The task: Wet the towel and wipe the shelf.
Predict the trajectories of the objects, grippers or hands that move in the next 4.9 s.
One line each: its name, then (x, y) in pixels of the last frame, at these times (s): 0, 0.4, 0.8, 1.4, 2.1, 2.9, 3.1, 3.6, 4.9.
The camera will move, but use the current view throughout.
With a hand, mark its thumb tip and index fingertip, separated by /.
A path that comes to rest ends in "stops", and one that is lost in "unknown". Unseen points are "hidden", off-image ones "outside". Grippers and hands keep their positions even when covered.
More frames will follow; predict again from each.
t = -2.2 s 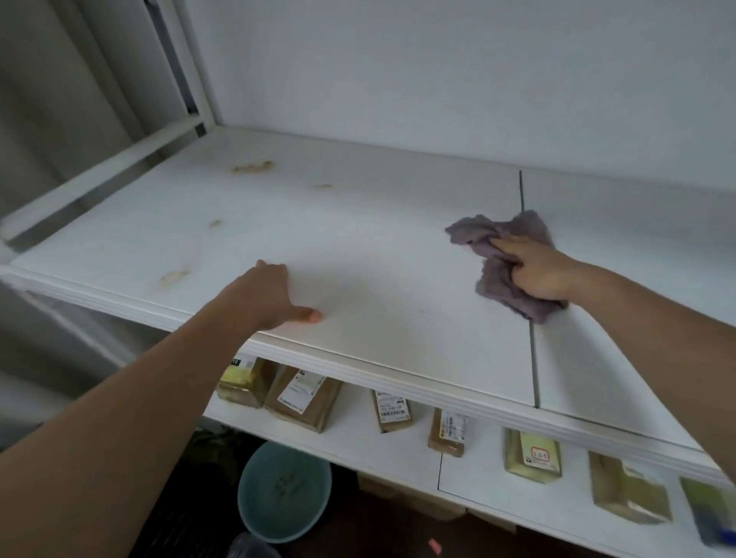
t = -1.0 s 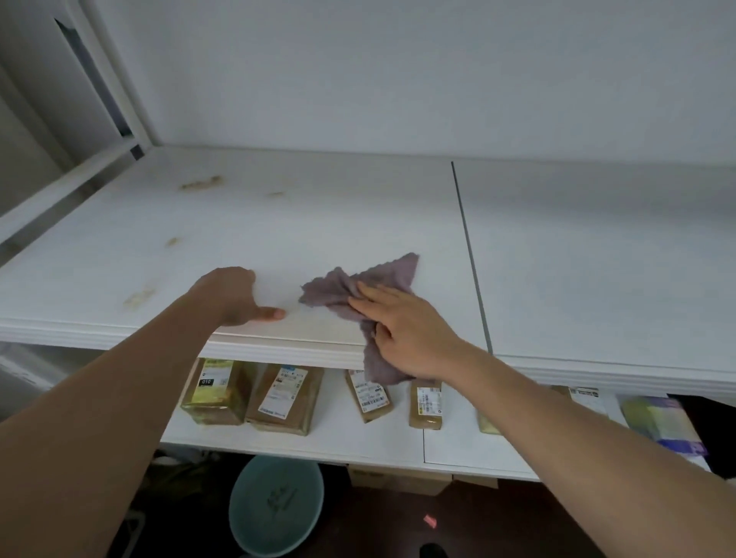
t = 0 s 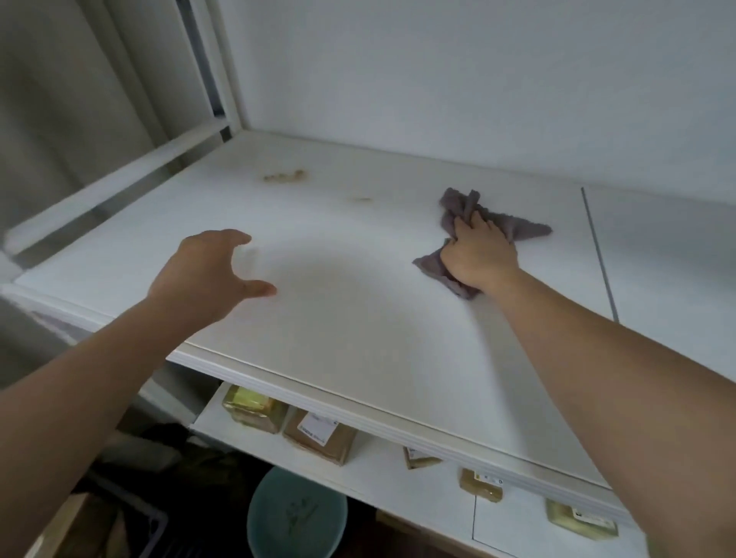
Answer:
purple-gray towel: (466, 236) (473, 219) (356, 220) (330, 206) (308, 194) (288, 160) (245, 174) (239, 165) (254, 205)
left hand: (278, 284)/(248, 232) (281, 240)/(243, 207) (224, 227)/(224, 225) (224, 232)/(182, 215) (211, 235)/(173, 212) (185, 242)/(158, 205) (188, 241)/(160, 203) (190, 245)/(148, 201) (40, 284)/(66, 252)
right hand: (444, 240)/(454, 218) (459, 219)/(465, 205) (345, 223)/(345, 199) (322, 204)/(319, 186) (314, 186)/(302, 168) (280, 164)/(281, 132) (243, 174)/(225, 145) (234, 166)/(220, 141) (254, 207)/(237, 186)

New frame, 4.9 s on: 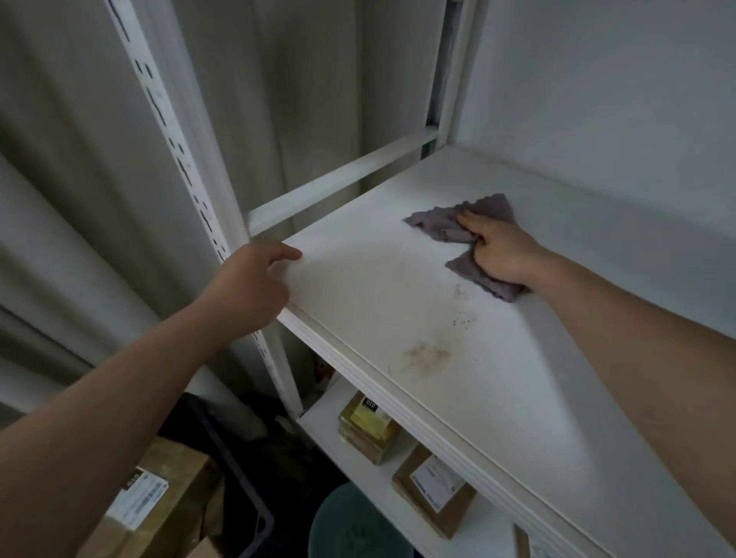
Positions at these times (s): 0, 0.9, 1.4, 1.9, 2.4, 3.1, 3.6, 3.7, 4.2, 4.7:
purple-gray towel: (471, 238) (345, 315) (481, 273) (468, 401) outside hidden outside outside outside outside
left hand: (273, 277)/(297, 248) (254, 271)/(292, 250) (291, 291)/(319, 281) (341, 335)/(371, 313) (458, 496)/(491, 456) outside outside outside (569, 419)/(595, 393) (604, 432)/(481, 360)
right hand: (475, 241)/(456, 212) (381, 312)/(331, 312) (496, 292)/(460, 245) (533, 426)/(452, 403) outside unknown

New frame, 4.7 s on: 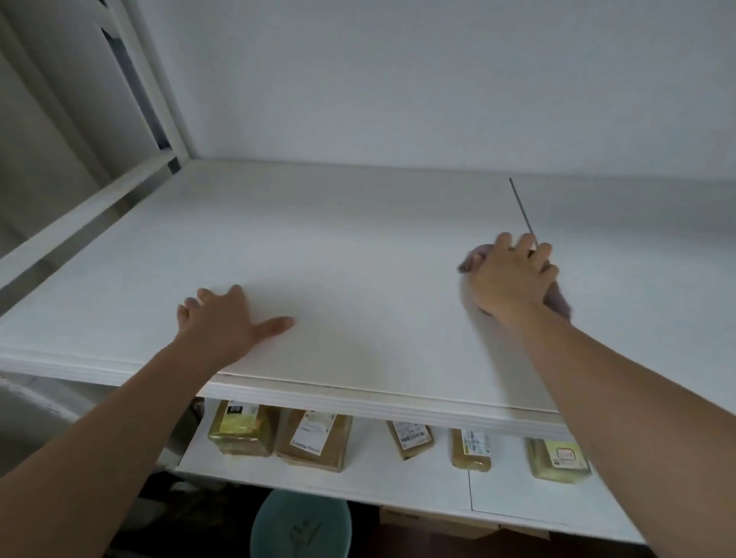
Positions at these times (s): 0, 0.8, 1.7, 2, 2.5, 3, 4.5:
purple-gray towel: (512, 278) (342, 237) (332, 184) (328, 171) (279, 174) (230, 174) (92, 283)
left hand: (299, 317)/(236, 315) (273, 296)/(228, 278) (217, 244)/(169, 219) (188, 274)/(149, 244) (181, 269)/(134, 240) (169, 254)/(141, 230) (21, 324)/(25, 286)
right hand: (479, 261)/(501, 251) (325, 236)/(327, 215) (336, 184)/(334, 182) (331, 177)/(345, 163) (277, 178)/(288, 163) (232, 177)/(230, 161) (121, 288)/(78, 271)

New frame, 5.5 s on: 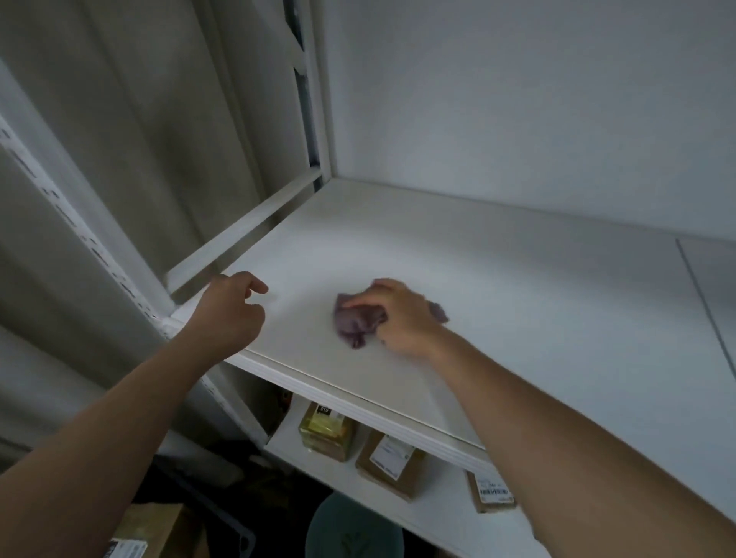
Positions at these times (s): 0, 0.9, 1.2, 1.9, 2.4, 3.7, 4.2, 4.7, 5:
purple-gray towel: (363, 316) (522, 361) (475, 311) (726, 419) (656, 386) outside (618, 480) outside outside
left hand: (245, 306)/(262, 283) (361, 330)/(357, 299) (323, 321)/(341, 304) (496, 381)/(508, 360) (518, 372)/(502, 355) (590, 514)/(628, 497) (478, 549)/(524, 546) (662, 503)/(721, 519) outside
right hand: (375, 327)/(340, 316) (556, 374)/(502, 339) (488, 338)/(465, 288) outside/(695, 386) (681, 419)/(634, 365) outside (647, 495)/(584, 440) outside outside

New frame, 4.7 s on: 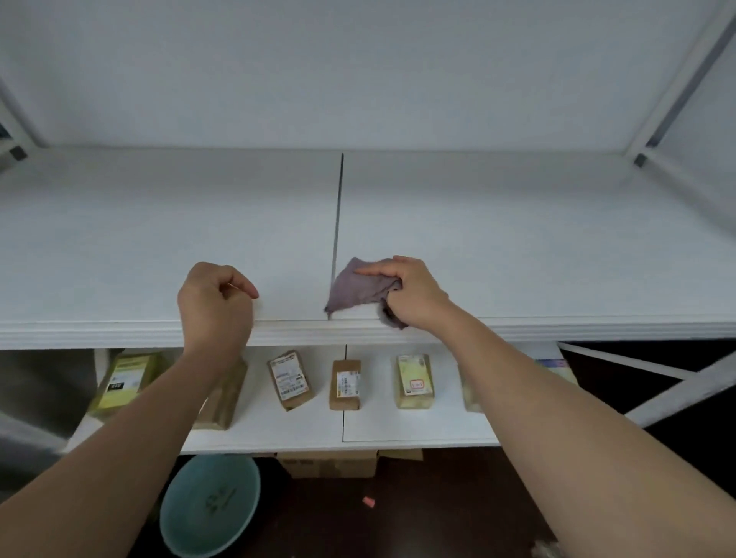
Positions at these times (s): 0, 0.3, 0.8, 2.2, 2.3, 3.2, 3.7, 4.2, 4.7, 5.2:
purple-gray towel: (363, 288) (527, 257) (465, 265) (233, 286) (191, 319) (139, 249) outside (134, 345) (266, 337) (297, 415)
left hand: (217, 299)/(249, 295) (295, 277)/(323, 274) (399, 251)/(427, 251) (138, 316)/(140, 284) (104, 318)/(89, 296) outside outside outside (85, 373)/(117, 359) (126, 424)/(151, 415)
right hand: (396, 291)/(356, 272) (535, 263)/(539, 240) (520, 263)/(495, 230) (258, 278)/(217, 248) (217, 298)/(162, 278) (69, 246)/(46, 221) outside (61, 314)/(1, 335) (259, 311)/(223, 319) (285, 395)/(247, 415)

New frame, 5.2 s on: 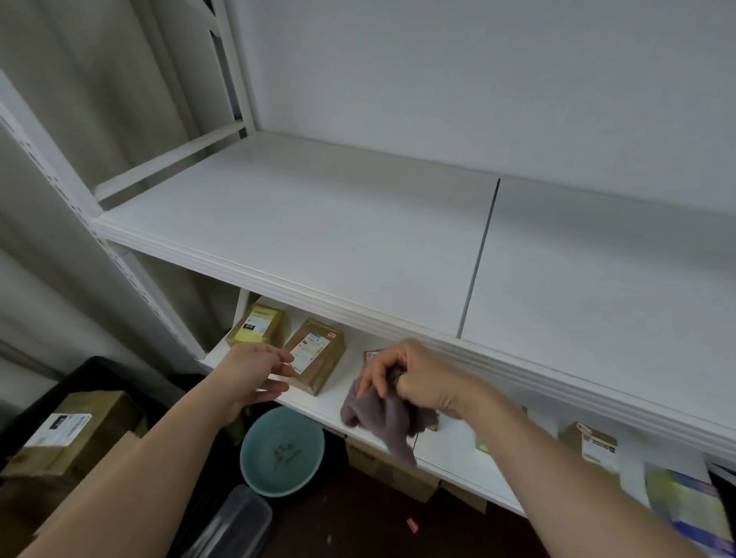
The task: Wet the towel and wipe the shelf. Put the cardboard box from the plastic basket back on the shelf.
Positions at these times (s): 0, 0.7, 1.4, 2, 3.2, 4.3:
purple-gray towel: (382, 412) (308, 462) (300, 454) (277, 455) (277, 455) hidden
left hand: (272, 363)/(290, 364) (238, 433)/(242, 424) (222, 450)/(229, 445) (202, 415)/(213, 429) outside outside
right hand: (403, 393)/(374, 397) (265, 417)/(264, 418) (271, 423)/(268, 420) (250, 401)/(249, 420) outside (7, 391)/(15, 367)

